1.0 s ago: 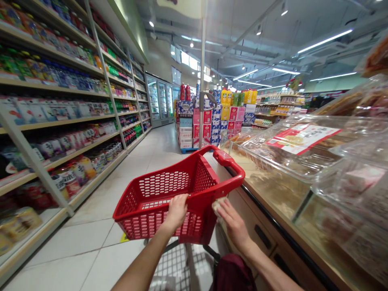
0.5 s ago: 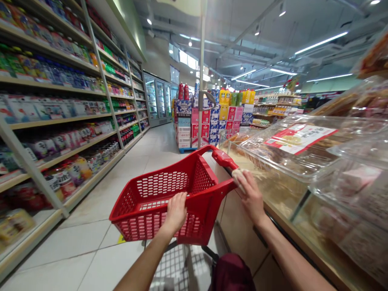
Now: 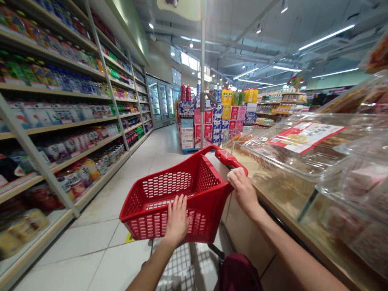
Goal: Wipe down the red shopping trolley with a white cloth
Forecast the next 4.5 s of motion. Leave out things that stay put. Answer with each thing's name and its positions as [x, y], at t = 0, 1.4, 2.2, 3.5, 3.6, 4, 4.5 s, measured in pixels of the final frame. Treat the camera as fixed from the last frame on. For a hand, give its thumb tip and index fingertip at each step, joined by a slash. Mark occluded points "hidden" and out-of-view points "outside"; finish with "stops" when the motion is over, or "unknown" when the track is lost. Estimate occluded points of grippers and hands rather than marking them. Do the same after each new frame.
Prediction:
white cloth: [233, 174] [144, 218] [169, 236] [201, 207] [204, 189] [212, 183] [225, 169]
left hand: [183, 215]/[185, 198] [128, 247]/[134, 224] [148, 232]/[156, 214] [172, 222]/[180, 202] [171, 223]/[178, 202] stops
right hand: [232, 184]/[225, 177] [141, 231]/[137, 224] [171, 243]/[163, 239] [205, 216]/[197, 210] [209, 208]/[202, 200] [218, 200]/[210, 192] [223, 178]/[216, 170]

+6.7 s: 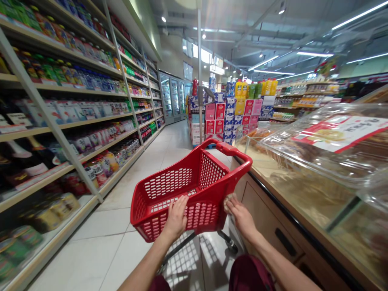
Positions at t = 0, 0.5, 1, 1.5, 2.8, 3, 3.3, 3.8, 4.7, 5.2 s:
white cloth: [229, 202] [228, 199] [217, 188] [202, 192] [147, 229] [152, 232] [177, 229] [183, 215] [207, 195] [220, 208]
left hand: [181, 217]/[188, 198] [181, 218]/[188, 199] [181, 219]/[188, 199] [179, 220]/[188, 200] [125, 238]/[139, 211] [128, 233]/[142, 210] [147, 225]/[158, 209] [159, 219]/[168, 205] [183, 212]/[188, 196] [193, 206]/[198, 191]
right hand: [238, 205]/[228, 197] [235, 202]/[226, 193] [224, 200]/[217, 191] [208, 207]/[200, 198] [148, 242]/[143, 235] [158, 238]/[149, 232] [179, 233]/[173, 229] [190, 222]/[182, 215] [214, 207]/[207, 199] [229, 208]/[219, 201]

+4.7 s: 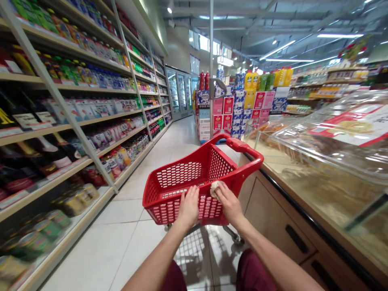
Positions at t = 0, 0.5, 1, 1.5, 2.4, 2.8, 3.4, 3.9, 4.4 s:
red shopping trolley: [199, 186] [198, 186] [198, 185] [197, 185] [202, 187] [204, 187] stops
white cloth: [215, 189] [229, 202] [250, 180] [262, 161] [242, 168] [228, 177] [230, 205] [212, 191] [199, 198]
left hand: [192, 204]/[197, 189] [202, 199]/[206, 185] [206, 203]/[210, 185] [201, 204]/[204, 185] [196, 210]/[197, 188] [193, 212]/[195, 191] [187, 213]/[190, 193] [176, 217]/[181, 196] [167, 221]/[174, 200]
right hand: [222, 201]/[215, 193] [238, 202]/[228, 195] [261, 189]/[253, 178] [262, 170]/[256, 162] [245, 176]/[238, 169] [234, 186]/[225, 179] [234, 207]/[227, 200] [218, 202]/[212, 194] [205, 212]/[198, 205]

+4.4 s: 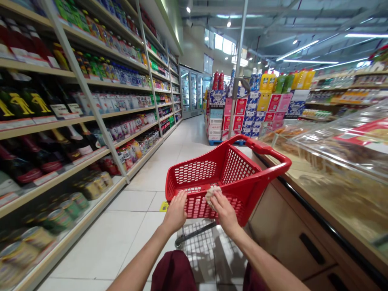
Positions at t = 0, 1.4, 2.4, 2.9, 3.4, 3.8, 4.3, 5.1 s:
white cloth: [212, 194] [208, 205] [234, 204] [251, 187] [269, 172] [285, 160] [265, 167] [238, 179]
left hand: [181, 211]/[187, 193] [183, 207]/[189, 193] [208, 203]/[214, 189] [215, 202]/[221, 187] [215, 204]/[221, 187] stops
right hand: [218, 208]/[211, 201] [216, 212]/[208, 205] [240, 205]/[233, 197] [258, 198]/[251, 187] unknown

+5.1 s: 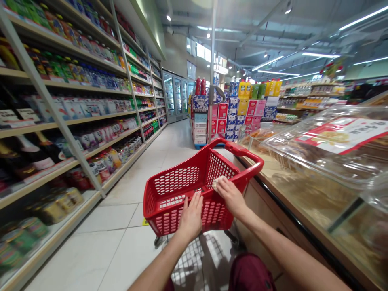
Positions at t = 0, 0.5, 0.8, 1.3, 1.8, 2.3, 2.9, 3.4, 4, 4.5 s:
red shopping trolley: [198, 192] [198, 190] [198, 191] [199, 191] [200, 191] [199, 191] [199, 191] [200, 191] [196, 187] [193, 184]
white cloth: [218, 184] [218, 181] [209, 187] [222, 181] [208, 188] [203, 190] [210, 187] [208, 188] [195, 192] [191, 191]
left hand: [196, 215]/[202, 197] [189, 217]/[194, 197] unknown
right hand: [228, 185]/[221, 180] [224, 187]/[218, 181] [220, 190]/[213, 184] [222, 188]/[215, 182] [215, 193]/[207, 187] [213, 193]/[206, 188] [218, 192]/[210, 185] [213, 197]/[205, 190] [203, 198]/[196, 192] [196, 197]/[190, 191]

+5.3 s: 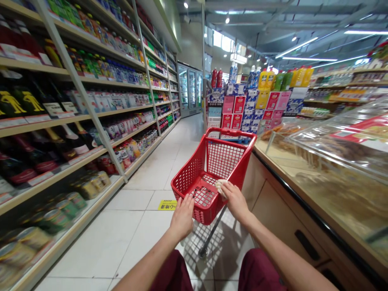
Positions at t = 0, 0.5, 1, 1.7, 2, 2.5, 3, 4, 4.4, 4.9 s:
white cloth: [221, 187] [224, 195] [225, 197] [216, 197] [213, 200] [222, 218] [238, 220] [210, 214] [208, 216] [224, 210]
left hand: [189, 219]/[193, 198] [202, 220]/[203, 199] [202, 216]/[205, 195] [197, 211]/[203, 194] [198, 208]/[205, 196] [200, 209]/[206, 196] [202, 214]/[208, 198] [199, 214]/[206, 198] stops
right hand: [223, 196]/[215, 190] [228, 201]/[222, 194] [233, 211]/[224, 200] [219, 206]/[212, 197] [216, 218]/[208, 211] [229, 224]/[221, 216] [247, 223]/[238, 211] [217, 222]/[209, 214] [214, 223]/[206, 215] [235, 221]/[226, 210]

